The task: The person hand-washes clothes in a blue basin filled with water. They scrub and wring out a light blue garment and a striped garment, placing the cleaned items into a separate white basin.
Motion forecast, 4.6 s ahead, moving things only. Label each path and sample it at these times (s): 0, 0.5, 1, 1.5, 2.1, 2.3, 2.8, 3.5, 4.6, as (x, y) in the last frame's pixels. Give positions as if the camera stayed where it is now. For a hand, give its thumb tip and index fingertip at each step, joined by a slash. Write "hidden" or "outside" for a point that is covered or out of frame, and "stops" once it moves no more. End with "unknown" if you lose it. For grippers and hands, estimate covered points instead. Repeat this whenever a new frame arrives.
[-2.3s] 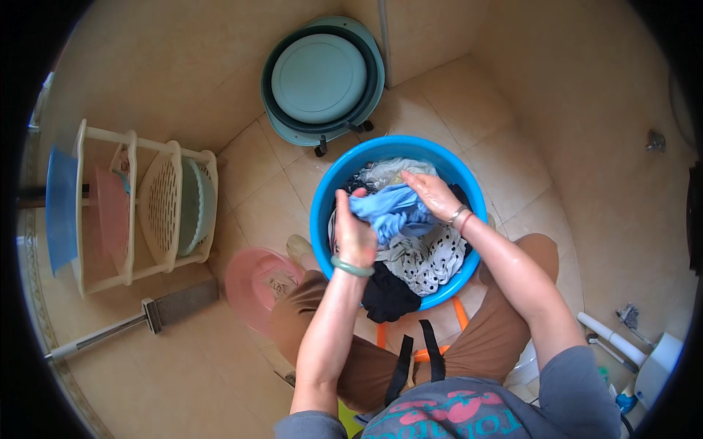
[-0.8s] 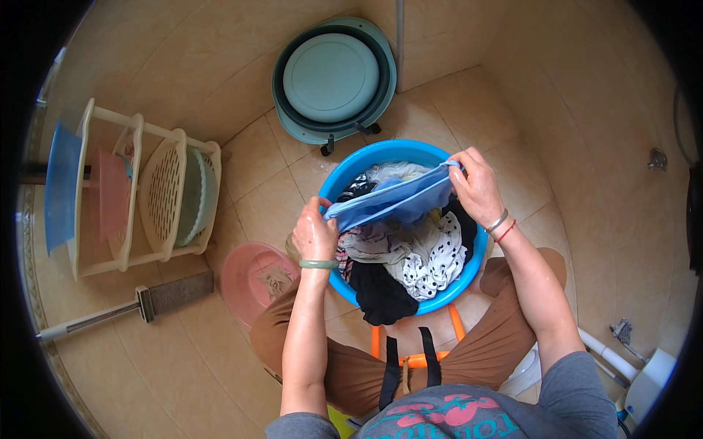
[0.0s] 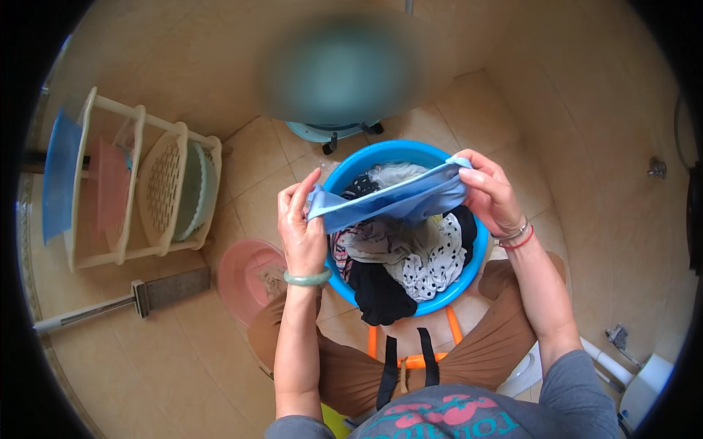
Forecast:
light blue garment: (393, 201) (388, 206) (388, 207) (387, 207) (402, 154) (410, 155) (394, 209) (394, 204) (394, 223)
left hand: (318, 207)/(321, 173) (386, 229)/(393, 198) (382, 216)/(382, 205) (381, 211)/(381, 195) (370, 163)/(380, 163) (374, 156)/(379, 152) (388, 219)/(384, 199) (383, 219)/(373, 213) (385, 213)/(399, 210)
right hand: (461, 169)/(450, 165) (401, 232)/(393, 212) (394, 225)/(389, 209) (394, 216)/(394, 206) (428, 132)/(403, 135) (433, 127)/(408, 129) (395, 224)/(391, 208) (413, 206)/(408, 206) (372, 260)/(378, 251)

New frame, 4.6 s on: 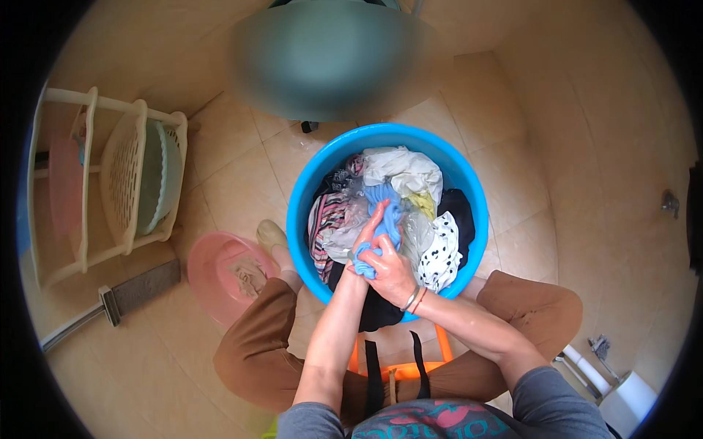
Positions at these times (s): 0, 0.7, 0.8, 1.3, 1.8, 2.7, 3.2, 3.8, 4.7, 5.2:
light blue garment: (381, 223) (385, 221) (384, 222) (388, 214) (399, 222) (386, 212) (374, 216) (384, 224) (377, 212) (378, 223)
left hand: (371, 209)/(386, 205) (375, 229)/(387, 227) (375, 230)/(385, 229) (401, 225)/(403, 241) (404, 243)/(402, 223) (367, 207)/(379, 206) (341, 199)/(347, 194) (359, 207)/(375, 204) (344, 195)/(349, 192) (356, 204)/(372, 203)
right hand: (355, 268)/(363, 258) (390, 224)/(397, 227) (392, 225)/(398, 225) (402, 219)/(404, 220) (410, 216)/(398, 197) (375, 226)/(378, 227) (384, 206)/(376, 193) (342, 264)/(347, 256) (389, 199)/(381, 192) (344, 280)/(345, 268)

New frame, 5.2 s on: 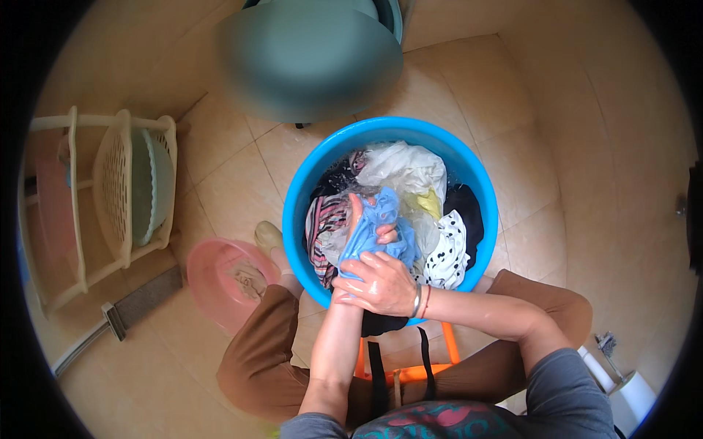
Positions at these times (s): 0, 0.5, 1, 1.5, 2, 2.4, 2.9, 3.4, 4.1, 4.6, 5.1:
light blue garment: (379, 230) (385, 223) (374, 205) (386, 194) (394, 250) (415, 264) (416, 276) (412, 270) (410, 331) (421, 339) (414, 283)
left hand: (354, 209)/(372, 208) (351, 203)/(365, 204) (385, 218)/(366, 188) (383, 229)/(394, 229) (371, 220)/(408, 205) (393, 239)/(435, 235) (436, 265)/(442, 261) (431, 261)/(419, 255) (388, 279)/(441, 274) (460, 309)/(458, 287) (434, 253)/(411, 244)
right hand: (344, 294)/(345, 281) (390, 185)/(394, 187) (384, 204)/(373, 186) (403, 192)/(397, 174) (422, 311)/(408, 301) (447, 209)/(403, 210) (400, 228)/(390, 206) (394, 231)/(390, 185) (469, 260)/(431, 244) (395, 256)/(377, 254) (378, 201)/(384, 228)

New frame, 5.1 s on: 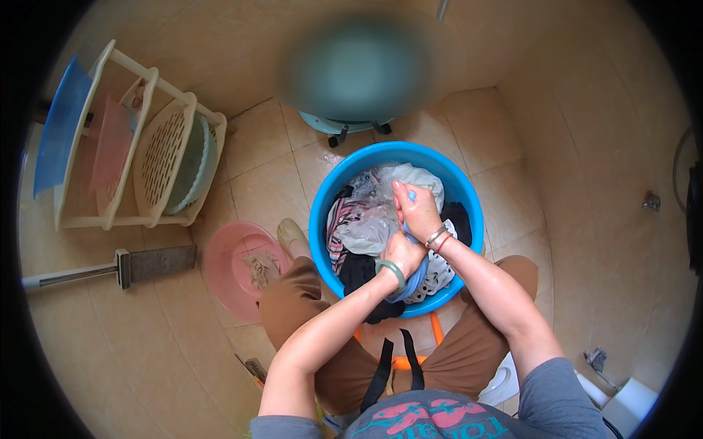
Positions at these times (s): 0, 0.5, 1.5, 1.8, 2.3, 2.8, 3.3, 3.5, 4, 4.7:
light blue garment: (413, 258) (408, 247) (408, 209) (467, 290) (439, 285) (421, 261) (442, 245) (377, 168) (400, 184) (350, 172)
left hand: (430, 238)/(413, 236) (409, 205)/(423, 206) (439, 231)/(430, 206) (461, 280)/(471, 264) (447, 296)/(453, 292) (442, 276)/(450, 270) (432, 243)/(437, 227) (384, 180)/(369, 167) (334, 163)/(337, 170) (325, 148)/(353, 146)
right hand: (393, 184)/(395, 207) (405, 251)/(390, 216) (442, 191)/(426, 188) (417, 200)/(417, 219) (389, 225)/(407, 250) (386, 215)/(399, 240) (433, 178)/(420, 195) (412, 209)/(404, 200) (418, 181)/(420, 165) (377, 171)/(386, 152)

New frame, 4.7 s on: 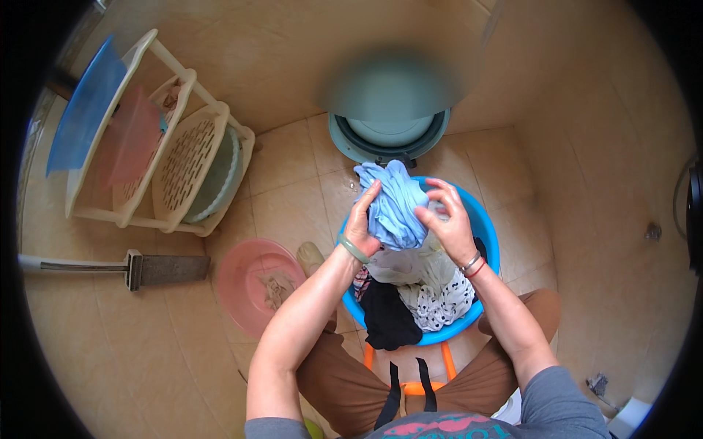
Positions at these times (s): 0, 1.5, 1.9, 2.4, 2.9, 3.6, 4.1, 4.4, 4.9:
light blue garment: (393, 204) (220, 184) (219, 185) (256, 198) (297, 184) (315, 190) stops
pale green plastic basin: (218, 176) (218, 176) (226, 179) (266, 186) (292, 187) stops
pink striped garment: (361, 280) (361, 280) (361, 280) (361, 280) (361, 280) (361, 280) (377, 249) (374, 254) (374, 254)
pale lilac-white garment: (402, 264) (402, 264) (402, 264) (402, 264) (402, 264) (402, 264) (433, 265) (427, 271) (424, 262)
left hand: (373, 179)/(395, 179) (192, 179)/(202, 169) (192, 179)/(202, 170) (233, 183)/(243, 179) (274, 171)/(282, 165) (370, 200)/(373, 199) (381, 259)/(379, 257) (391, 306)/(382, 273) (417, 289)/(412, 275)
right hand: (419, 206)/(426, 188) (229, 182)/(226, 182) (238, 194)/(237, 195) (305, 211)/(307, 211) (324, 228)/(324, 232) (410, 282)/(412, 266) (457, 256)/(460, 262) (434, 304)/(440, 287) (433, 298)/(423, 288)

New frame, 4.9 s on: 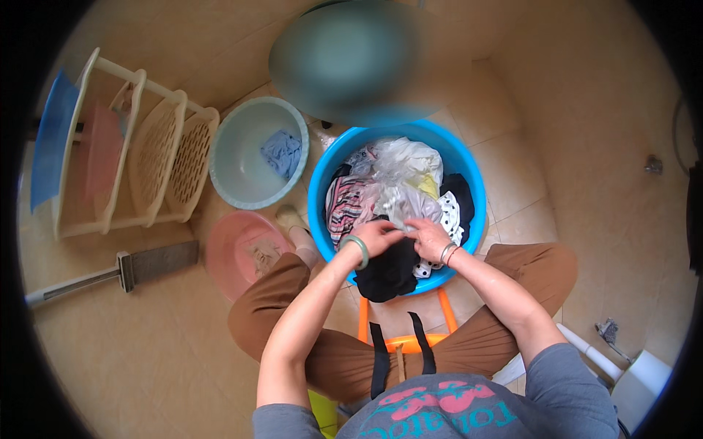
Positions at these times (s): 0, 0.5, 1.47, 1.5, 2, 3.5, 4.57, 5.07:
pink striped garment: (347, 204) (354, 204) (411, 182) (426, 178) (386, 162) (376, 165) (380, 180) (381, 181)
left hand: (398, 235)/(392, 221) (348, 213)/(339, 213) (381, 116)/(398, 138) (386, 98)/(407, 128) (329, 144)/(327, 147) (387, 173)/(383, 167) (393, 201)/(398, 208) (394, 203)/(399, 208)
right hand: (419, 243)/(407, 234) (408, 254)/(404, 251) (405, 215)/(412, 185) (400, 210)/(406, 181) (434, 163)/(433, 143) (411, 161)/(406, 152) (393, 214)/(401, 217) (395, 221)/(401, 218)

